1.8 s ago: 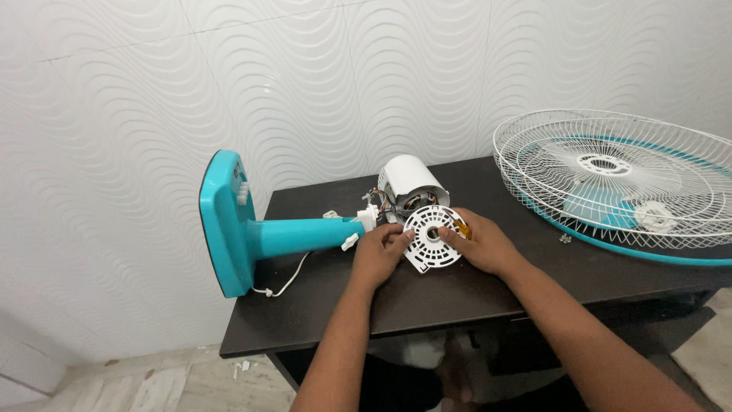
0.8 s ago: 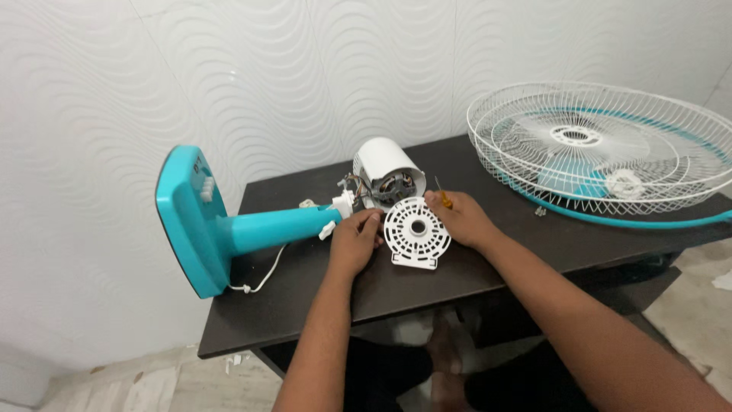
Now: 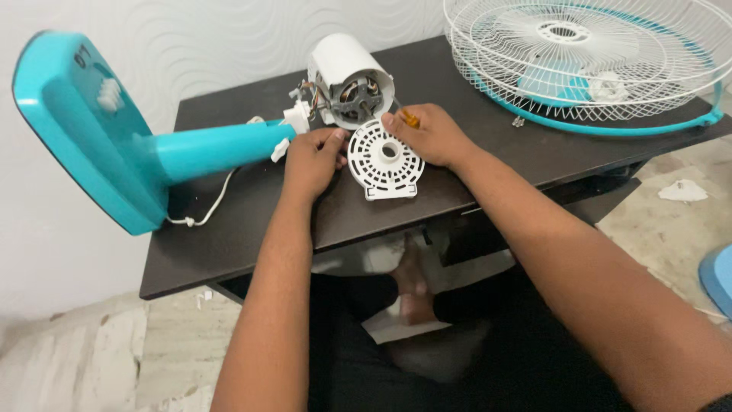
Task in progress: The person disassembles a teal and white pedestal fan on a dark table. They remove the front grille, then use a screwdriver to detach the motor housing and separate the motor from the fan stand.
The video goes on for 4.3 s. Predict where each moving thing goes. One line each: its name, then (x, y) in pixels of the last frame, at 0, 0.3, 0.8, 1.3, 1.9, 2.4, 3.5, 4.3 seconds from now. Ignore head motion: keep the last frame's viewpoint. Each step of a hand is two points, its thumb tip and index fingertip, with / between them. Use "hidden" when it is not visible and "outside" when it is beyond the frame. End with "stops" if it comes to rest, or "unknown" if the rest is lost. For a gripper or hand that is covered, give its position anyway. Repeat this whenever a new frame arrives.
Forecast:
white round slotted motor cover plate: (385, 158) (386, 161) (390, 166) (412, 137) (395, 124) (394, 121) (543, 23) (523, 74)
yellow-handled screwdriver: (407, 117) (408, 122) (416, 118) (449, 98) (454, 97) (451, 89) (587, 29) (618, 76)
right hand: (386, 119)/(400, 142) (385, 121)/(397, 144) (386, 129)/(405, 143) (422, 93)/(408, 115) (424, 99)/(425, 117) (426, 107)/(426, 108) (555, 58)/(579, 41) (577, 59)/(558, 82)

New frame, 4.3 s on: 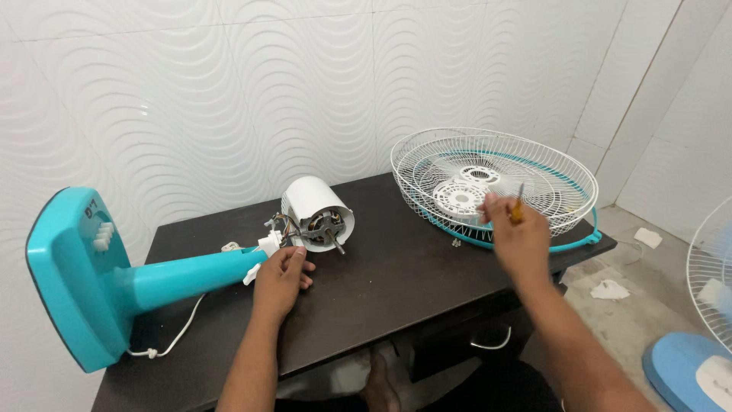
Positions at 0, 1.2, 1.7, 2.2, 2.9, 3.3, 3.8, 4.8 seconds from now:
yellow-handled screwdriver: (517, 209) (329, 206) (339, 216) (338, 225) (344, 234) (343, 235) (340, 217) (343, 222)
white cylindrical motor housing: (315, 203) (292, 211) (302, 213) (295, 204) (312, 194) (318, 191) (309, 201) (316, 202)
teal fan stand with motor: (169, 282) (129, 308) (146, 299) (131, 289) (136, 268) (133, 262) (116, 237) (129, 219)
left hand: (302, 250)/(307, 252) (275, 213)/(262, 237) (292, 258)/(268, 243) (278, 239)/(268, 228) (279, 228)/(269, 219) (274, 223)/(264, 212) (229, 208)/(216, 202) (239, 206)/(229, 200)
right hand: (487, 198)/(478, 211) (321, 202)/(319, 210) (314, 216)/(332, 230) (334, 198)/(332, 236) (342, 191)/(323, 223) (354, 196)/(327, 224) (329, 216)/(321, 211) (346, 201)/(338, 221)

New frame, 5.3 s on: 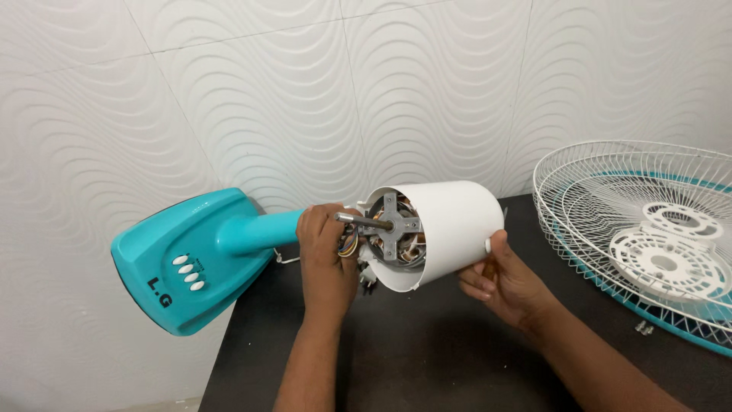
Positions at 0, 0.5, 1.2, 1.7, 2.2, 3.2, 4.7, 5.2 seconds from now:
yellow-handled screwdriver: (491, 267) (496, 247) (485, 266) (485, 270) (492, 266) (555, 216) hidden hidden
white cylindrical motor housing: (451, 227) (446, 226) (444, 229) (447, 232) (455, 230) (492, 201) outside outside
teal fan stand with motor: (256, 232) (253, 231) (250, 231) (252, 231) (251, 233) (235, 264) (324, 245) (313, 250)
left hand: (358, 231)/(356, 216) (350, 228)/(345, 213) (351, 228)/(344, 213) (353, 230)/(351, 215) (352, 228)/(349, 215) (346, 231)/(341, 215) (456, 267)/(466, 248) (445, 281)/(437, 272)
right hand: (504, 228)/(478, 264) (491, 241)/(467, 262) (508, 217)/(466, 256) (493, 222)/(457, 248) (496, 222)/(462, 238) (531, 199)/(526, 199) outside outside

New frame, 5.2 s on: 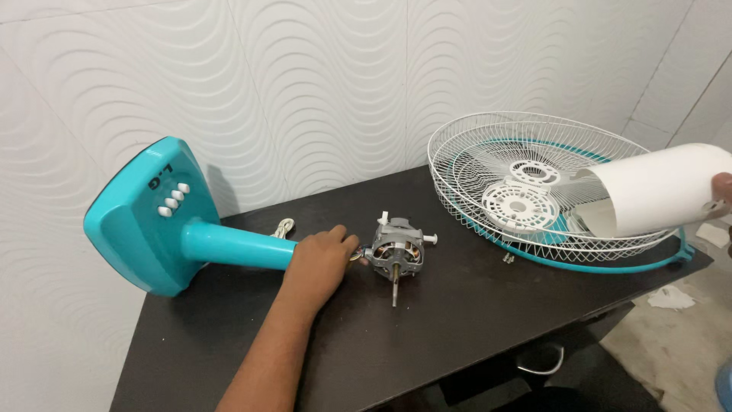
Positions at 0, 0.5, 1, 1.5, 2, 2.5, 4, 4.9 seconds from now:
yellow-handled screwdriver: hidden hidden (413, 233) (419, 257) (441, 301) (428, 269) (432, 312) (429, 304)
white cylindrical motor housing: (658, 190) (656, 200) (614, 214) stops
teal fan stand with motor: (231, 246) (221, 255) (215, 250) (219, 241) (229, 254) (229, 249) stops
left hand: (356, 257)/(348, 251) (355, 259)/(341, 247) (343, 265)/(335, 252) (331, 282)/(319, 231) (369, 262)/(356, 237) (401, 264)/(377, 274) (384, 263)/(373, 261) (382, 260)/(370, 259)
right hand: (693, 186)/(696, 200) (651, 214)/(651, 224) (411, 238)/(404, 212) (416, 267)/(413, 255) (419, 304)/(408, 290) (431, 286)/(418, 266) (427, 299)/(405, 293) (426, 293)/(406, 289)

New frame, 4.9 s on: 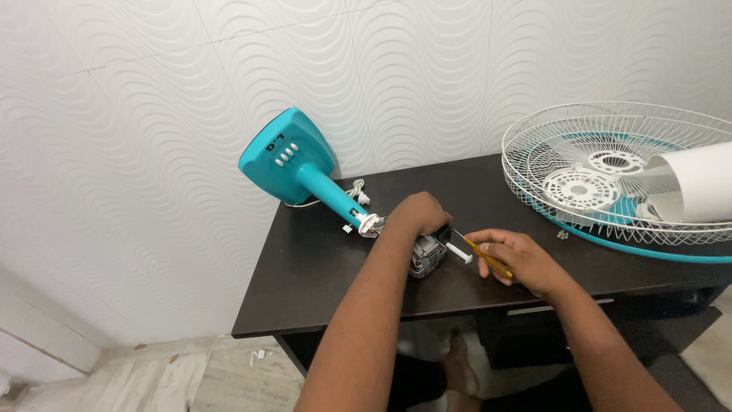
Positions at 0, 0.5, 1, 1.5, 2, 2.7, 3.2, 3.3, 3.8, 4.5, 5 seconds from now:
yellow-handled screwdriver: (485, 256) (487, 255) (487, 254) (484, 253) (484, 250) (473, 244) (468, 243) (466, 242) (474, 242) (480, 247) (481, 245)
right hand: (483, 245)/(466, 242) (483, 243)/(466, 240) (480, 242)/(468, 239) (479, 245)/(466, 246) (481, 242)/(472, 248) (478, 240)/(468, 254) (473, 246)/(475, 243) (467, 248)/(468, 241) (484, 243)/(481, 246) (481, 243)/(481, 241) (492, 241)/(482, 244)

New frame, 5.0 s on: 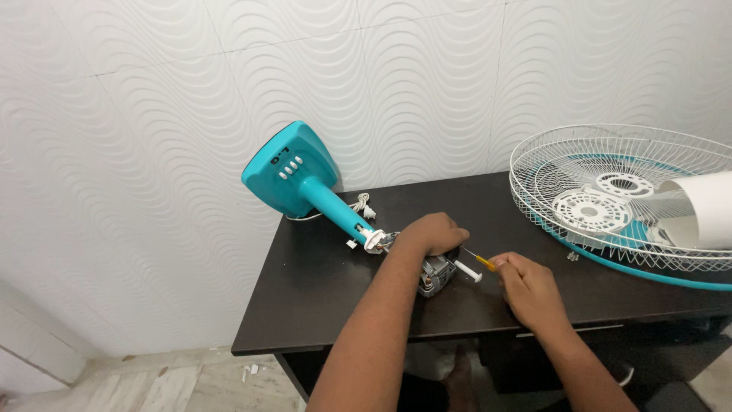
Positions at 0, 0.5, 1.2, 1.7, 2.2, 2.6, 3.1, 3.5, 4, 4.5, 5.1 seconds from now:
yellow-handled screwdriver: (487, 264) (492, 261) (498, 265) (498, 266) (489, 264) (511, 237) (492, 232) (489, 230) (488, 230) (491, 230) (462, 218)
left hand: (465, 236)/(454, 243) (463, 235)/(454, 240) (462, 234)/(451, 241) (462, 234)/(451, 241) (460, 228)/(452, 237) (457, 225)/(452, 237) (455, 224)/(447, 232) (459, 227)/(448, 236) (466, 232)/(450, 240) (470, 230)/(453, 237) (474, 224)/(471, 227)
right hand: (499, 261)/(488, 262) (498, 258)/(492, 260) (492, 263)/(490, 256) (489, 265)/(485, 258) (498, 263)/(489, 259) (494, 257)/(482, 253) (457, 253)/(464, 249) (457, 254)/(464, 250) (458, 253)/(465, 250) (463, 258)/(468, 253) (459, 264)/(463, 260)

